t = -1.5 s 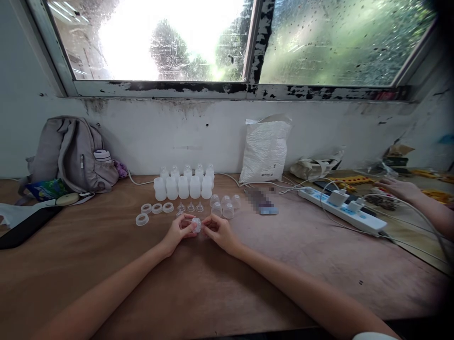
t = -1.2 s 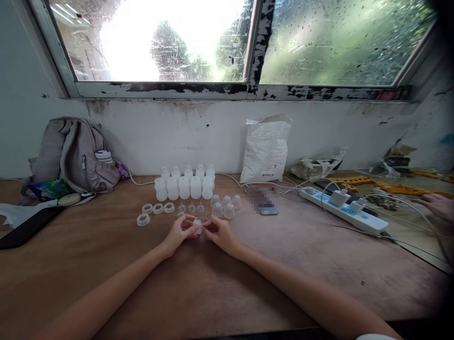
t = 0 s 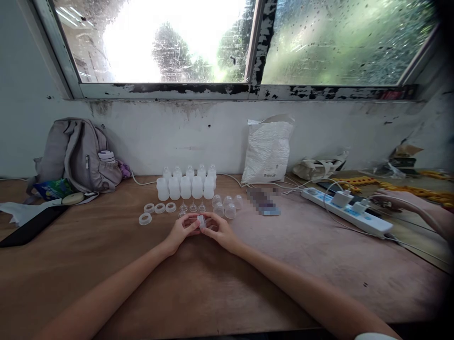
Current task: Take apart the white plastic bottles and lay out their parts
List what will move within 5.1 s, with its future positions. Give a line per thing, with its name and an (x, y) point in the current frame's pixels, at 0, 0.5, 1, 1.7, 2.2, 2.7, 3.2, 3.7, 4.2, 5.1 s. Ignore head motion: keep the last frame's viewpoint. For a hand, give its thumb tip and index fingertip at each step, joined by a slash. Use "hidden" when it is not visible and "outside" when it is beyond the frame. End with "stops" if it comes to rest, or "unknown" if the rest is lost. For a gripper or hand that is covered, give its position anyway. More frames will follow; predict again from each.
white plastic screw ring: (201, 223) (207, 216) (207, 216) (201, 222) (163, 217) (158, 218) stops
clear silicone nipple: (199, 225) (201, 230) (190, 215) stops
white plastic bottle: (212, 176) (212, 176) (212, 176) (212, 176) (212, 176) (212, 176) (212, 176) (212, 173) (199, 184) (197, 220)
clear dome cap: (212, 168) (212, 168) (212, 168) (212, 168) (212, 168) (212, 168) (212, 168) (218, 161) (204, 169) (204, 190)
left hand: (200, 221)/(201, 216) (203, 235)/(203, 223) (191, 216)/(191, 210) (199, 229)/(203, 224) (161, 222)/(162, 220) (158, 222)/(159, 216) (194, 228)/(199, 227) (189, 225)/(196, 224) (212, 199)/(204, 188) (205, 221)/(213, 216)
right hand: (203, 229)/(201, 215) (208, 221)/(210, 211) (207, 221)/(209, 212) (206, 228)/(203, 214) (207, 230)/(201, 223) (208, 230)/(201, 223) (216, 162)/(213, 158) (217, 163)/(220, 156) (203, 174)/(203, 170) (200, 178)/(201, 175)

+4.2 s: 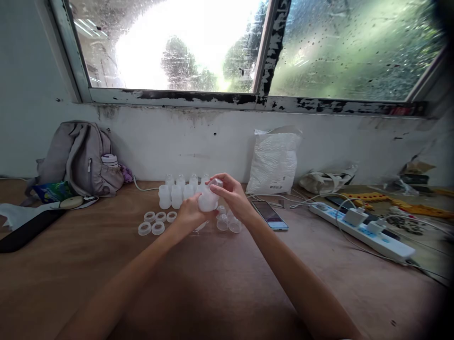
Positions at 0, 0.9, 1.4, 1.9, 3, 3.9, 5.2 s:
white plastic bottle: (208, 200) (204, 241) (207, 228) (207, 231) (211, 245) (212, 244) (217, 257)
clear dome cap: (216, 185) (213, 208) (213, 202) (215, 202) (247, 214) (248, 225) (252, 225)
white plastic screw ring: hidden (211, 218) (211, 213) (212, 213) (210, 223) (211, 223) (222, 235)
clear silicone nipple: hidden hidden hidden hidden (210, 214) (211, 216) (224, 226)
left hand: (217, 213)/(209, 200) (210, 239)/(219, 233) (219, 228)/(215, 216) (217, 229)/(216, 217) (224, 235)/(218, 230) (225, 237)/(215, 233) (230, 254)/(228, 249)
right hand: (211, 187)/(210, 182) (207, 191)/(207, 187) (206, 191)/(207, 191) (211, 190)/(212, 186) (257, 206)/(254, 201) (254, 232)/(248, 219) (213, 226)/(228, 230)

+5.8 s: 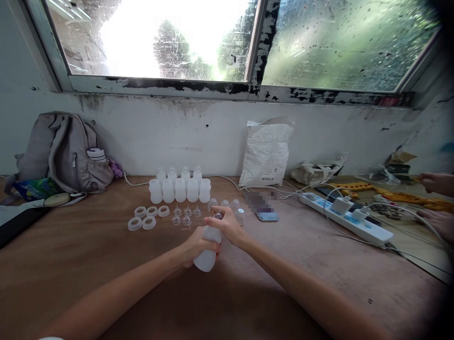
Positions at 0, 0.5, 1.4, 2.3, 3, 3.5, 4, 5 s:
white plastic bottle: (207, 253) (201, 253) (203, 238) (184, 207) (201, 212) (218, 177) (214, 183) (210, 181)
white plastic screw ring: (214, 228) (210, 219) (207, 212) (201, 238) (200, 240) (197, 238) (201, 237) (202, 237)
clear silicone nipple: (217, 217) (213, 212) (209, 204) (201, 235) (200, 236) (197, 235) (201, 234) (202, 235)
left hand: (220, 249)/(219, 243) (205, 248)/(219, 245) (215, 236)/(214, 232) (196, 202)/(192, 203) (210, 227)/(207, 200) (204, 246)/(212, 225) (210, 248)/(208, 235) (206, 254)/(210, 231)
right hand: (205, 219)/(218, 222) (212, 224)/(205, 213) (207, 215)/(207, 200) (201, 246)/(198, 230) (205, 213)/(207, 217) (222, 172)/(224, 171) (214, 181)/(216, 172) (206, 228)/(203, 224)

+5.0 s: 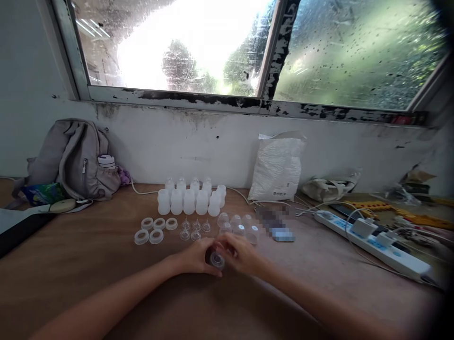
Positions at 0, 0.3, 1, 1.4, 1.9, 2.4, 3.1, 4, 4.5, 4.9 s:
white plastic screw ring: (217, 260) (214, 247) (216, 258) (216, 258) (216, 257) (216, 256) (216, 258) (217, 260) (215, 252) (219, 260)
left hand: (221, 279)/(223, 251) (218, 260)/(216, 237) (223, 275)/(217, 253) (223, 275)/(217, 254) (224, 271)/(217, 253) (224, 270)/(217, 250) (222, 270)/(218, 251) (224, 274)/(219, 252) (223, 267)/(218, 244) (225, 277)/(221, 246)
right hand: (221, 248)/(217, 243) (222, 254)/(224, 253) (225, 265)/(222, 264) (225, 264)/(220, 264) (224, 262)/(220, 264) (221, 260)/(224, 256) (224, 260)/(220, 257) (223, 261)/(221, 259) (226, 253)/(224, 248) (220, 263)/(218, 253)

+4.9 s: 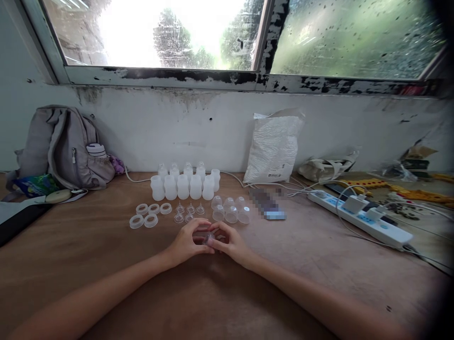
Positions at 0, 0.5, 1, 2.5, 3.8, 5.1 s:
white plastic screw ring: (209, 239) (209, 234) (214, 235) (217, 241) (217, 241) (176, 231)
clear silicone nipple: (207, 238) (205, 235) (205, 236) (200, 216) (199, 217) hidden
left hand: (214, 253)/(211, 226) (212, 246)/(211, 227) (212, 246)/(213, 226) (190, 216)/(189, 206) (184, 220)/(191, 210) (152, 208)/(151, 207)
right hand: (208, 241)/(208, 233) (210, 240)/(209, 229) (216, 235)/(210, 228) (203, 218)/(202, 215) (203, 217)/(201, 215) (178, 239)/(174, 226)

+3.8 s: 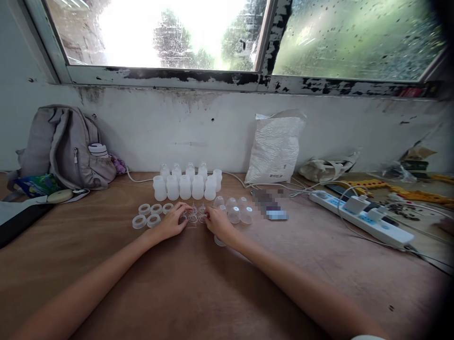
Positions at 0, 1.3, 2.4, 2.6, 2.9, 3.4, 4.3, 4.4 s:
white plastic screw ring: (220, 241) (179, 231) (167, 219) stops
white plastic bottle with cap: (203, 171) (203, 171) (203, 171) (203, 171) (201, 172) (204, 159) (205, 252) (205, 256)
left hand: (187, 220)/(194, 210) (155, 208)/(154, 208) (155, 216)/(155, 216) (161, 214)/(159, 215) (168, 208)/(166, 209) (174, 200)/(177, 193) (213, 263)/(212, 256) (210, 264)/(215, 256)
right hand: (206, 217)/(204, 215) (182, 239)/(178, 226) (190, 165)/(192, 165) (202, 163)/(204, 158) (201, 166)/(203, 163) (207, 149)/(209, 143) (204, 219)/(208, 212) (206, 219)/(209, 211)

